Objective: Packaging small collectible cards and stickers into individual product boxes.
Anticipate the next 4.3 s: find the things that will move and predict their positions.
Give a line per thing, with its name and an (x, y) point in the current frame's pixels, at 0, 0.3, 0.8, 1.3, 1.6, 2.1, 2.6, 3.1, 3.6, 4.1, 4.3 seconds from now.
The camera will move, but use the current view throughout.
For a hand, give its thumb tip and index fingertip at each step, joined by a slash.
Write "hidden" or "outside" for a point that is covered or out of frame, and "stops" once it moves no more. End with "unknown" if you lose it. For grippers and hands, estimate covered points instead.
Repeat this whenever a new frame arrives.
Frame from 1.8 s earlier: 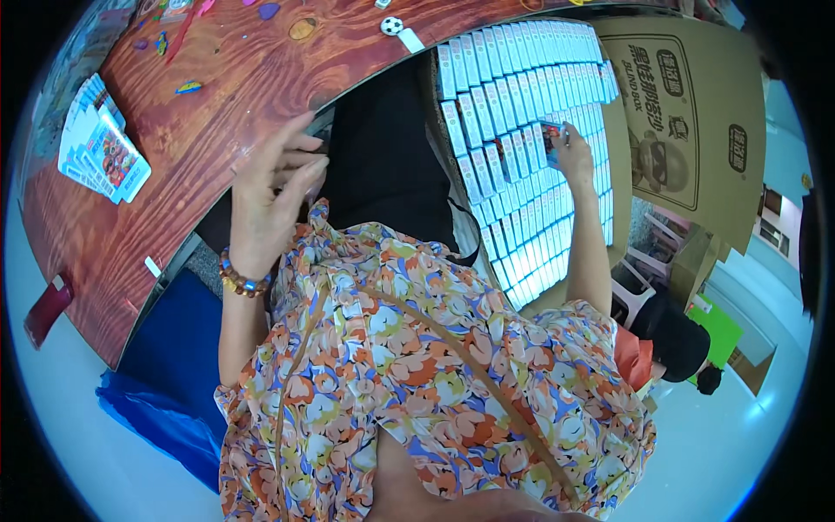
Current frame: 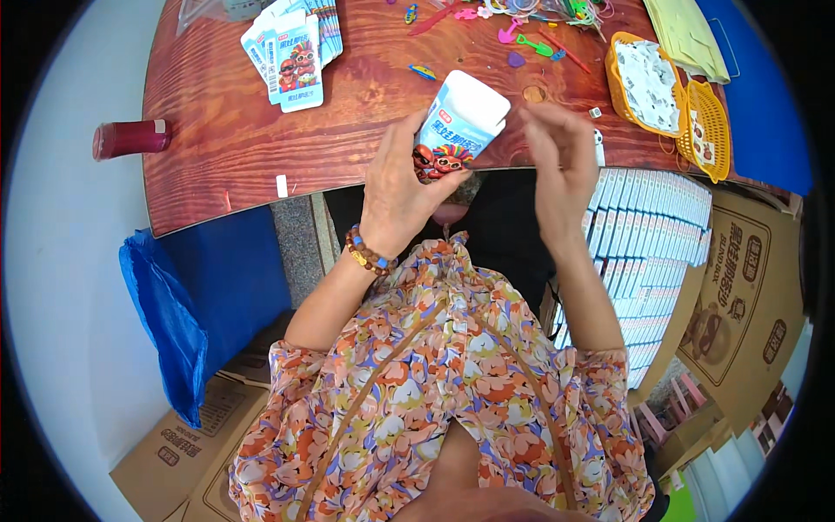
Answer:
blue cartoon product box: (455, 130) (470, 144) (467, 168) (477, 183) (475, 192) (475, 191) (480, 206) (482, 202) (481, 194) (470, 129) (396, 137)
left hand: (460, 174)/(429, 111) (467, 165)/(445, 126) (454, 172)/(446, 121) (466, 187)/(462, 137) (466, 192)/(458, 138) (468, 193)/(448, 126) (473, 205)/(474, 148) (474, 194)/(475, 142) (471, 186)/(475, 146) (475, 173)/(405, 87) (434, 159)/(352, 88)
right hand: (523, 131)/(541, 98) (495, 144)/(497, 117) (501, 144)/(492, 132) (512, 128)/(499, 123) (506, 148)/(491, 139) (507, 163)/(487, 143) (509, 182)/(496, 156) (509, 183)/(496, 152) (513, 172)/(501, 154) (503, 118)/(485, 110) (423, 119)/(403, 123)

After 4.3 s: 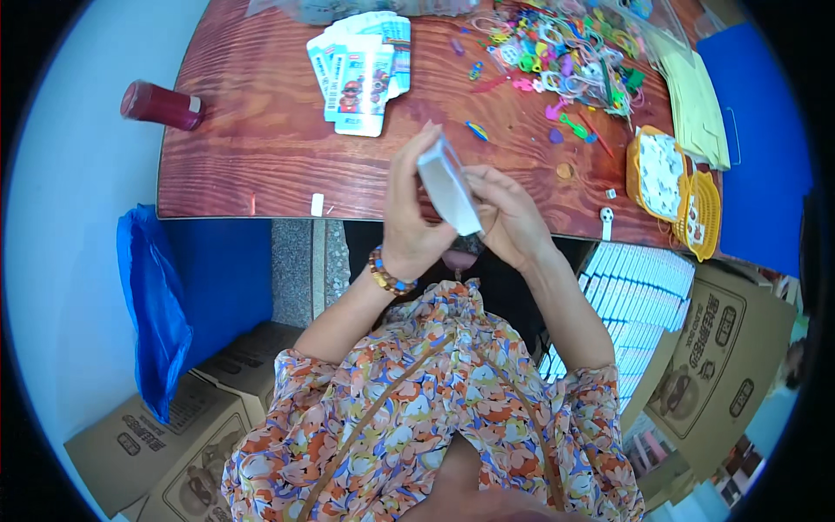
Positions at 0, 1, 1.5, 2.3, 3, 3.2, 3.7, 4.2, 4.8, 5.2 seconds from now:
blue cartoon product box: (450, 187) (366, 175) (364, 173) (360, 176) (393, 192) (414, 189) (425, 195) (466, 186) (478, 171) (493, 167)
bunch of wrapped collectible cards: hidden hidden outside (447, 155) (497, 64) (468, 83) (476, 106) stops
pale green card packet: hidden hidden hidden hidden hidden hidden (492, 109) (478, 91) (518, 175) hidden
left hand: (479, 214)/(425, 132) (393, 201)/(351, 146) (394, 201)/(348, 146) (393, 208)/(342, 154) (425, 232)/(378, 166) (439, 233)/(393, 161) (441, 235)/(404, 164) (470, 222)/(442, 147) (477, 202)/(472, 131) (480, 199)/(473, 128)
right hand: (477, 176)/(457, 175) outside outside (480, 164)/(480, 166) (526, 100)/(539, 102) (493, 119)/(504, 116) (501, 128)/(526, 103) (498, 96)/(507, 89) (542, 160)/(540, 149) (538, 150)/(534, 130)

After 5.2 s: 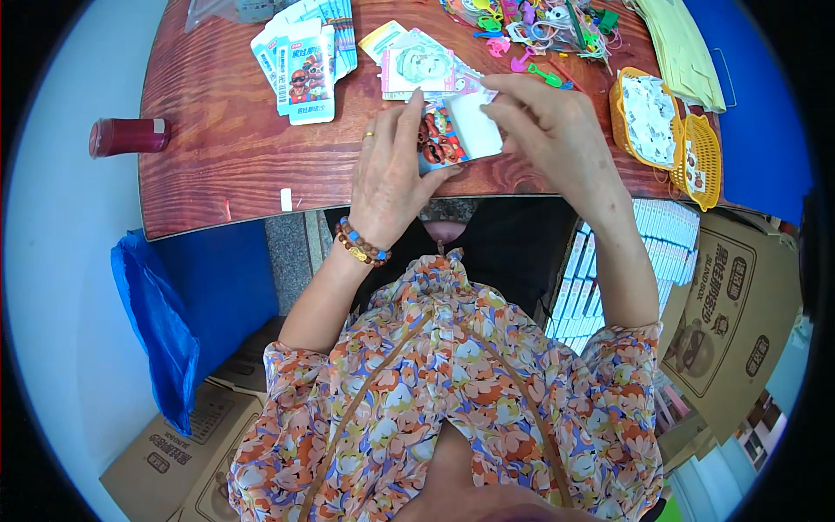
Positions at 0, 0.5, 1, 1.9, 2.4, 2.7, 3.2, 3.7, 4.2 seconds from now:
blue cartoon product box: (453, 132) (450, 132) (455, 128) (453, 128) (477, 139) (462, 139) (477, 146) (482, 138) (514, 165)
red plastic stick toy: (566, 74) hidden hidden hidden (505, 123) (483, 134) (504, 129) hidden hidden
left hand: (446, 168)/(422, 95) (451, 171)/(423, 101) (453, 165)/(427, 94) (452, 167)/(421, 98) (486, 189)/(449, 108) (481, 186)/(440, 109) (484, 195)/(455, 107) (487, 186)/(457, 105) (504, 207)/(497, 121)
right hand: (497, 106)/(490, 85) (551, 82)/(558, 79) (539, 80)/(551, 77) (557, 65)/(562, 56) (541, 130)/(530, 105) (510, 150)/(498, 130) (528, 134)/(523, 120) (534, 154)/(526, 136) (635, 122)/(643, 121)

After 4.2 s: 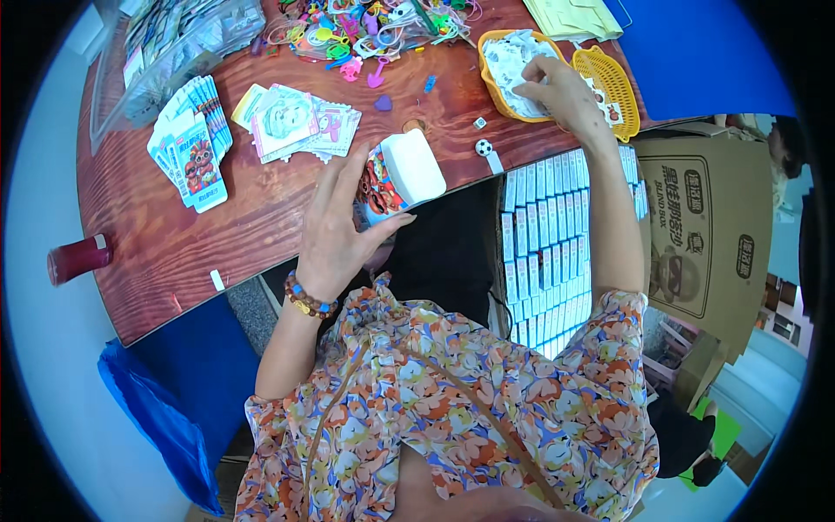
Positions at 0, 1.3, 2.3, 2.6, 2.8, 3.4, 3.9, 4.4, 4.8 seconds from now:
blue cartoon product box: (397, 177) (407, 176) (446, 138) (443, 141) (428, 139) (416, 151) (410, 153) stops
small white sachet: hidden (496, 56) (498, 96) (454, 120) hidden hidden hidden hidden hidden
small yellow-backed sticker: hidden hidden hidden hidden hidden (585, 86) (611, 75) stops
left hand: (403, 220)/(364, 144) (417, 221)/(379, 144) (440, 178)/(419, 108) (443, 177)/(417, 110) (435, 176)/(402, 110) (423, 188)/(388, 122) (418, 192)/(378, 127) stops
right hand: (524, 83)/(533, 78) (508, 58)/(511, 60) (508, 81)/(497, 89) (464, 125)/(453, 115) (472, 122)/(450, 107) (589, 91)/(586, 90) (610, 72)/(609, 75) (607, 81)/(604, 79) (612, 80)/(606, 78)

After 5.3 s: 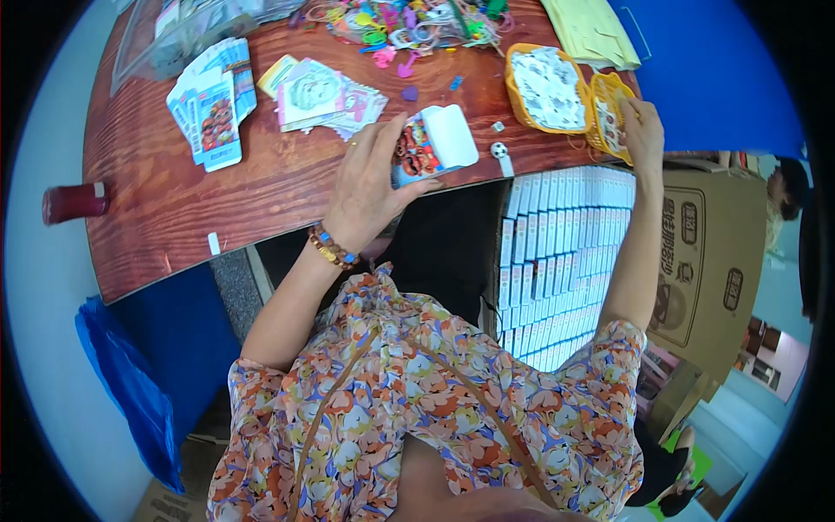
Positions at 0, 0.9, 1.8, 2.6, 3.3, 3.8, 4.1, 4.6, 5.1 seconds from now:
blue cartoon product box: (431, 145) (399, 125) (405, 134) (392, 184) (395, 199) (393, 203) (390, 198) (402, 200) (369, 194)
left hand: (426, 185)/(402, 115) (412, 162)/(361, 103) (406, 160)/(367, 111) (378, 188)/(375, 151) (389, 202)/(373, 158) (391, 200)/(363, 154) (390, 196)/(373, 153) (391, 194)/(386, 158) (352, 191)/(340, 157)
right hand: (618, 100)/(614, 96) (421, 152)/(425, 128) (423, 148)/(422, 119) (420, 163)/(407, 145) (413, 164)/(394, 154) (419, 175)/(401, 161) (416, 191)/(399, 166) (432, 188)/(419, 157) (400, 179)/(383, 153)

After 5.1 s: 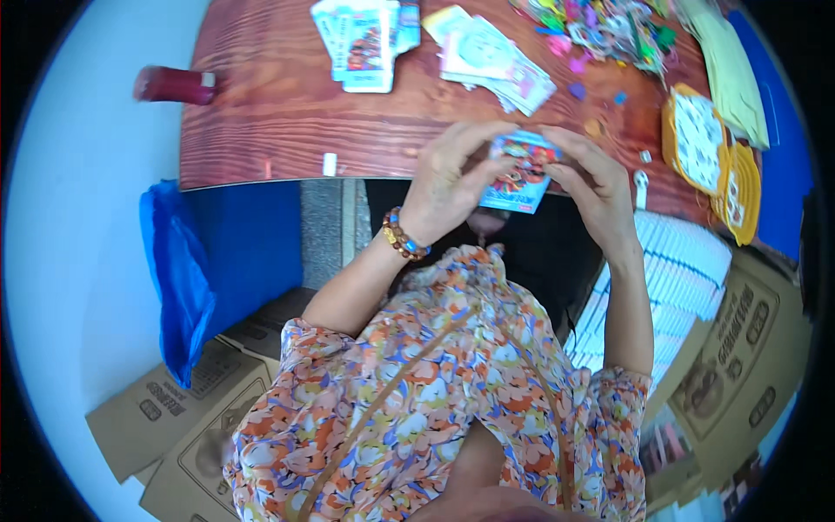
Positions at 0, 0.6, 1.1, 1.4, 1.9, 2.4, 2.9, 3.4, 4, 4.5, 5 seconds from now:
blue cartoon product box: (518, 171) (599, 244) (643, 309) hidden hidden hidden hidden hidden hidden hidden hidden
blue cartoon product box: (365, 47) (365, 47) (365, 47) (365, 47) (355, 46) (480, 140) (518, 154) (522, 154) (525, 130) (529, 151) (525, 173)
left hand: (502, 161)/(503, 123) (532, 212)/(550, 155) (444, 125)/(453, 75) (343, 63)/(303, 36) (376, 69)/(318, 32) (456, 182)/(435, 90) (490, 195)/(492, 110) (508, 196)/(492, 110) (533, 174)/(504, 114) (519, 168)/(509, 125) (508, 181)/(515, 128)
right hand: (551, 169)/(544, 136) (612, 260)/(612, 242) (647, 303)/(650, 303) (655, 318)/(659, 313) (705, 289)/(714, 273) (544, 149)/(536, 102) (557, 145)/(537, 128) (545, 142)/(535, 124) (535, 163)/(564, 126) (557, 158)/(557, 133) (557, 157)/(553, 134)

